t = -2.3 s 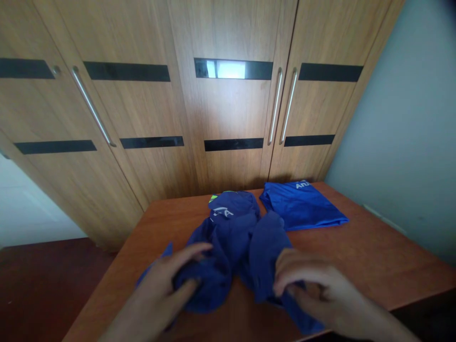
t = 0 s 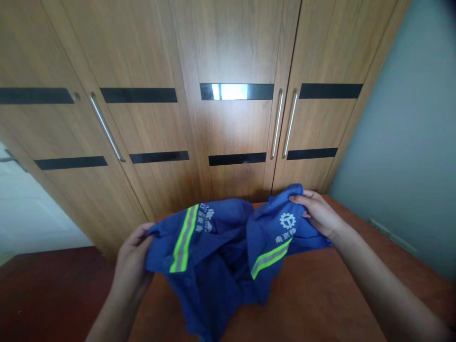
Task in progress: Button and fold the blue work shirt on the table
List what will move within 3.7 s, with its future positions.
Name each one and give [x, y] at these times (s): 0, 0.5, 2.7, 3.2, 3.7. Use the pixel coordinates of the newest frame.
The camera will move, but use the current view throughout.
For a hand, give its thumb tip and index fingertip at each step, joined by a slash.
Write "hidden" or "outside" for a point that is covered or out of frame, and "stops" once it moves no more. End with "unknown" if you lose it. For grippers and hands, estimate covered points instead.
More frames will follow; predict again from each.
blue work shirt with reflective stripes: [227, 255] [231, 279] [238, 228] [237, 253] [236, 254]
left hand: [171, 236]/[171, 233] [157, 253]/[163, 248] unknown

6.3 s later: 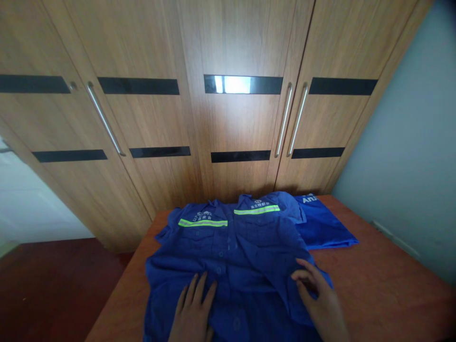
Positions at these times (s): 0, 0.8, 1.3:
right hand: [298, 285]/[294, 268] [249, 316]/[246, 298] [257, 298]/[248, 288]

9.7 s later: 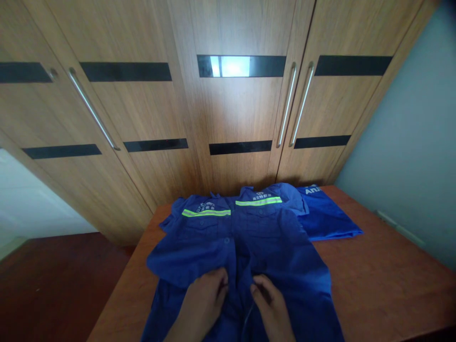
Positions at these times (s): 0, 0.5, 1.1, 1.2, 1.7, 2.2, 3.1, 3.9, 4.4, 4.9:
left hand: [221, 288]/[226, 290] [239, 274]/[239, 279] [241, 289]/[246, 291] [239, 288]/[244, 289] [238, 288]/[245, 289] [240, 287]/[247, 290] [241, 288]/[243, 291] [242, 289]/[242, 287] [238, 287]/[244, 284] [240, 296]/[242, 304]
right hand: [250, 283]/[247, 291] [256, 283]/[251, 281] [249, 288]/[244, 287] [249, 289]/[243, 286] [251, 290]/[245, 286] [246, 301]/[242, 280] [252, 287]/[245, 290] [248, 289]/[244, 288] [250, 273]/[250, 290] [253, 270]/[253, 274]

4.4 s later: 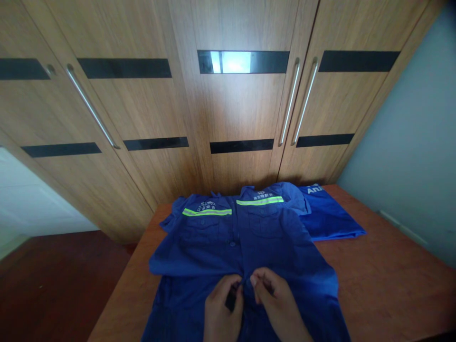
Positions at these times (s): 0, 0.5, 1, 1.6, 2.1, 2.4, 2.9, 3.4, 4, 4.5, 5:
blue work shirt with reflective stripes: [243, 261] [242, 260] [242, 259] [241, 255] stops
left hand: [239, 288]/[245, 285] [242, 297]/[244, 305] [229, 260]/[236, 262] [227, 259]/[232, 263] [237, 255]/[238, 255] [236, 258]/[240, 257] [234, 259]/[242, 257] [236, 259]/[243, 258] [240, 256]/[242, 257] [238, 258]/[240, 251] [238, 266]/[241, 257]
right hand: [252, 274]/[252, 291] [254, 270]/[255, 274] [255, 264]/[248, 262] [249, 260]/[243, 259] [245, 260]/[238, 254] [246, 264]/[239, 258] [247, 274]/[241, 255] [247, 267]/[237, 252] [246, 257]/[241, 255] [246, 259]/[242, 261] [246, 254]/[250, 268]

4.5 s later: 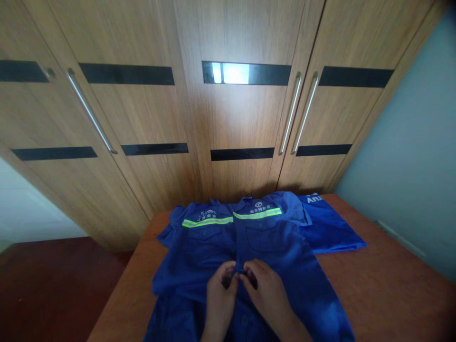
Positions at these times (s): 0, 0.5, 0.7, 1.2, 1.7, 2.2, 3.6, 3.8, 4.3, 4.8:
left hand: [239, 274]/[241, 266] [239, 282]/[242, 272] [238, 288]/[241, 277] [231, 255]/[234, 250] [232, 241]/[233, 243] [237, 232]/[237, 230] [240, 251]/[241, 250] [239, 251]/[241, 249] [238, 252]/[240, 250] [239, 248]/[238, 251]
right hand: [247, 274]/[243, 276] [248, 268]/[251, 283] [252, 264]/[254, 276] [242, 257]/[240, 250] [250, 245]/[246, 242] [249, 235]/[247, 229] [244, 259]/[242, 247] [246, 259]/[242, 246] [244, 266]/[239, 246] [237, 277]/[237, 247]

